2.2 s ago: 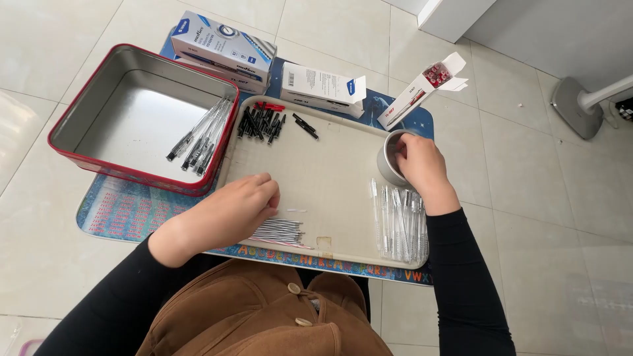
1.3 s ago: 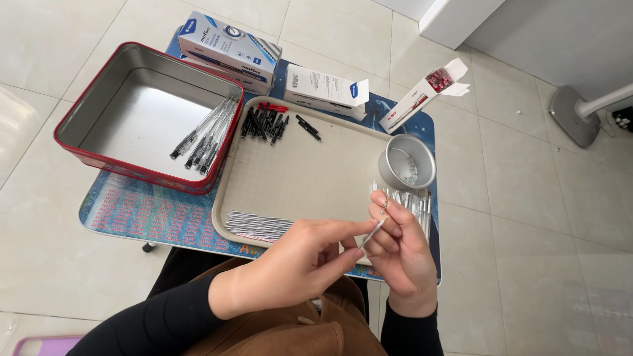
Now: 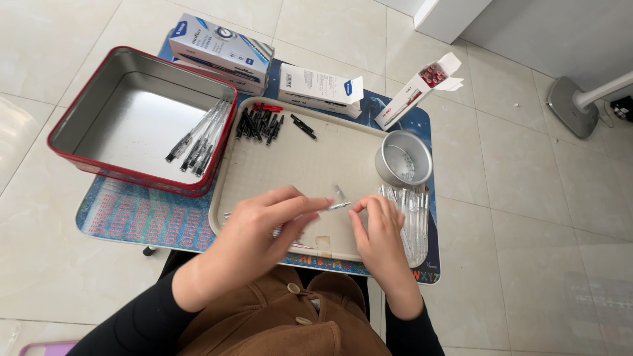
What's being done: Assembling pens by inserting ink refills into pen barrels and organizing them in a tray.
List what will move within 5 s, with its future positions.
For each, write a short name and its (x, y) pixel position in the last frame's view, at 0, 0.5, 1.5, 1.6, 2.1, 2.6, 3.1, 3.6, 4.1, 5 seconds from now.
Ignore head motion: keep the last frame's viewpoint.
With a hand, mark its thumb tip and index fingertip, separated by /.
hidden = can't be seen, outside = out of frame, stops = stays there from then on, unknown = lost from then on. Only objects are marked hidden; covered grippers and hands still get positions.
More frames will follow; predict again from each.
thin white ink refill: (315, 214) (287, 187) (318, 180) (333, 189) hidden hidden hidden hidden hidden hidden
clear pen barrel: (350, 210) (350, 223) (343, 229) (347, 229) (406, 213) (382, 209) (372, 211) (366, 211) (364, 217) (168, 120)
black pen clicker piece: hidden hidden hidden hidden hidden hidden (364, 177) (359, 183) (366, 203) (150, 132)
small metal spring: (339, 206) (323, 198) hidden hidden hidden hidden hidden hidden hidden hidden
left hand: (312, 217)/(330, 205) (275, 194)/(311, 186) (311, 197)/(306, 206) (326, 204)/(349, 196) (283, 144)/(275, 131) (267, 133)/(268, 126) (353, 160)/(355, 170) (358, 167)/(355, 172) (374, 197)/(367, 194) (152, 135)/(145, 142)
right hand: (353, 215)/(355, 218) (354, 229)/(351, 235) (340, 225)/(340, 231) (342, 222)/(343, 226) (409, 216)/(405, 209) (385, 213)/(382, 209) (375, 214)/(370, 209) (370, 218)/(363, 214) (365, 217)/(364, 217) (450, 203)/(447, 184)

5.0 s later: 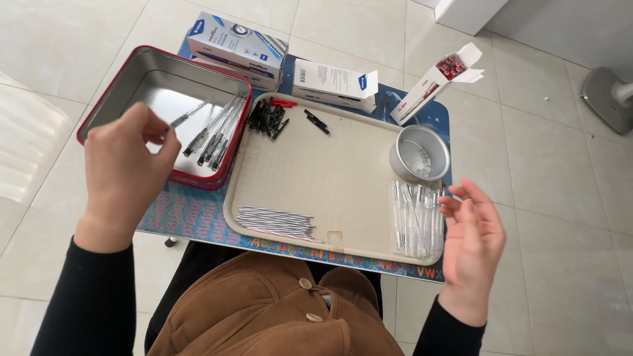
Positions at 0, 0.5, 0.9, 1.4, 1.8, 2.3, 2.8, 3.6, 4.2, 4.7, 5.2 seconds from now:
clear pen barrel: (181, 119) (206, 128) stops
black pen clicker piece: (164, 130) (190, 152) stops
thin white ink refill: hidden hidden hidden hidden (286, 210) (285, 206) (299, 182) (359, 237) (332, 215) (319, 205) (322, 207)
clear pen barrel: hidden hidden hidden hidden hidden hidden hidden hidden (421, 221) (391, 233) (391, 241)
small metal spring: hidden hidden hidden hidden hidden hidden (434, 144) (379, 227) (357, 207) (343, 211) (346, 214)
left hand: (167, 133)/(160, 139) (185, 128)/(182, 136) (276, 215)/(272, 209) (271, 213)/(267, 211) (281, 208)/(277, 208) (277, 205)/(276, 208) (288, 187)/(297, 178) (346, 245)/(350, 244) (321, 221)/(328, 220) (298, 202)/(318, 204) (297, 199)/(317, 204)
right hand: (465, 202)/(462, 183) (466, 202)/(460, 190) (434, 160)/(433, 152) (407, 155)/(406, 150) (400, 158)/(399, 152) (406, 164)/(402, 158) (439, 155)/(434, 142) (370, 236)/(366, 232) (422, 223)/(420, 215) (397, 237)/(387, 235) (392, 244)/(383, 240)

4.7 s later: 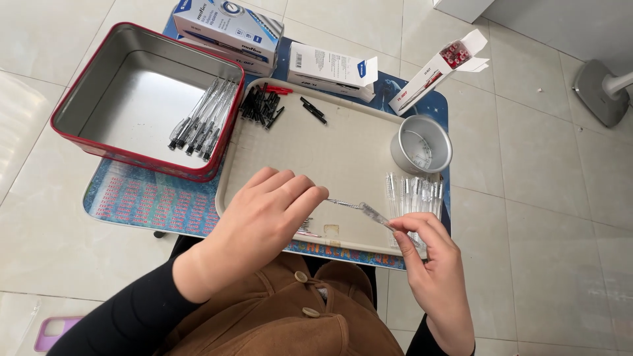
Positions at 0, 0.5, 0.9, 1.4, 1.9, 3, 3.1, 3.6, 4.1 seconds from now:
thin white ink refill: (318, 198) (322, 200) (332, 211) hidden hidden hidden hidden hidden hidden
clear pen barrel: (392, 226) (392, 236) (375, 232) (390, 211) (383, 214) (377, 215) (376, 218) (356, 205) (352, 218)
black pen clicker piece: (315, 114) (315, 114) (315, 114) (334, 126) (370, 148) (376, 195) (377, 202) (354, 190) (338, 204)
left hand: (297, 195)/(318, 197) (297, 192)/(318, 197) (330, 206)/(321, 214) (330, 118)/(333, 126) (367, 127)/(375, 126) (379, 175)/(389, 175) (384, 187)/(386, 185) (361, 211)/(368, 169) (328, 199)/(334, 190)
right hand: (398, 231)/(387, 229) (392, 238)/(383, 234) (374, 235)/(365, 230) (387, 220)/(379, 212) (380, 224)/(374, 216) (372, 226)/(365, 214) (372, 226)/(364, 212) (362, 218)/(357, 212) (356, 222)/(350, 213)

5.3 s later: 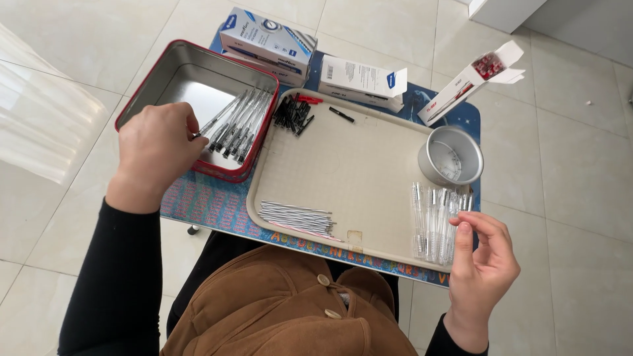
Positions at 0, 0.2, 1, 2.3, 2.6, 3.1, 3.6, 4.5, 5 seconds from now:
thin white ink refill: hidden hidden (300, 201) (379, 267) (378, 268) (371, 256) (360, 244) (350, 194) hidden
clear pen barrel: hidden hidden hidden hidden hidden (432, 221) (426, 213) (397, 222) (400, 210)
clear pen barrel: hidden hidden hidden (422, 216) (422, 216) (422, 216) (401, 220) stops
small metal spring: hidden hidden hidden (408, 249) (400, 253) (394, 244) (383, 232) hidden hidden
left hand: (193, 142)/(192, 136) (210, 140)/(200, 135) (299, 200)/(293, 202) (373, 276)/(396, 262) (376, 276)/(400, 254) (367, 261)/(384, 250) (358, 251)/(371, 243) (347, 182)/(346, 190) (315, 137)/(310, 122)
right hand: (465, 222)/(461, 221) (467, 223)/(462, 221) (454, 170)/(448, 163) (420, 244)/(415, 238) (403, 256)/(399, 247) (419, 214)/(420, 219) (414, 205)/(415, 208) (393, 220)/(396, 221) (390, 212)/(400, 210)

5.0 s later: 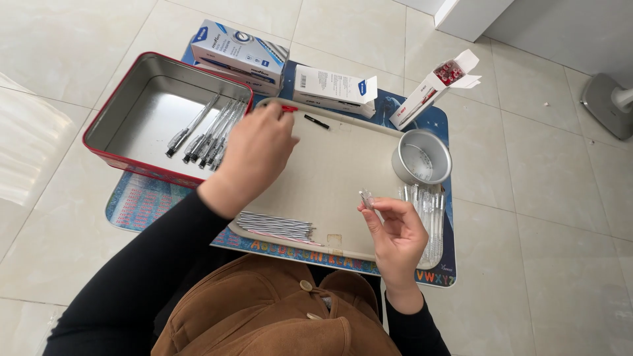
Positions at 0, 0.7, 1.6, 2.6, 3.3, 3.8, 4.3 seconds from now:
clear pen barrel: (373, 208) (373, 206) (363, 217) (353, 215) (344, 223) (185, 125) (192, 125)
black pen clicker piece: hidden (287, 142) (318, 164) (332, 204) (328, 216) (167, 144) (174, 146)
left hand: (290, 142)/(285, 128) (270, 147)/(272, 141) (295, 162)/(311, 162) (328, 208)/(318, 194) (331, 220)/(326, 217) (166, 139)/(160, 152) (252, 188)/(254, 187)
right hand: (364, 211)/(373, 208) (365, 211)/(375, 206) (353, 219)/(360, 211) (347, 220)/(352, 211) (342, 225)/(344, 218) (406, 211)/(427, 191) (432, 210)/(437, 205)

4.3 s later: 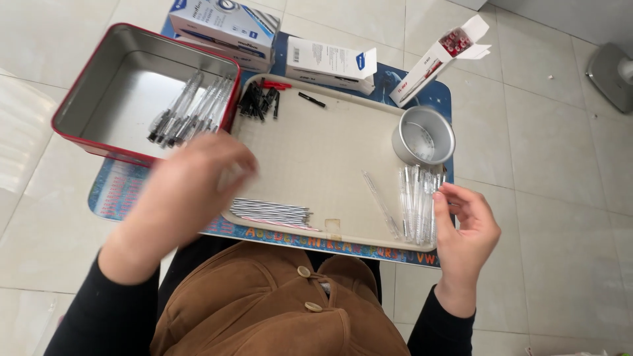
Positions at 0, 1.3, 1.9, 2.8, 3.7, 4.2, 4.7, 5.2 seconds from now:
thin white ink refill: hidden (306, 191) (339, 187) hidden hidden hidden hidden hidden
clear pen barrel: (381, 205) (398, 183) (388, 183) (396, 182) (382, 183) (382, 189) (336, 171) (181, 111)
black pen clicker piece: (312, 100) (312, 100) (312, 100) hidden (354, 173) (359, 180) (311, 170) hidden
left hand: (247, 176)/(249, 174) (297, 192)/(293, 195) (317, 188)/(325, 198) (330, 121)/(335, 117) (339, 176)/(345, 163) (352, 185)/(353, 168) (318, 168)/(314, 168) (184, 125)/(177, 126)
right hand: (438, 194)/(443, 189) (403, 187)/(401, 177) (398, 187)/(392, 179) (402, 188)/(395, 175) (390, 189)/(384, 177) (382, 195)/(375, 183) (361, 202)/(355, 179) (378, 198)/(378, 185)

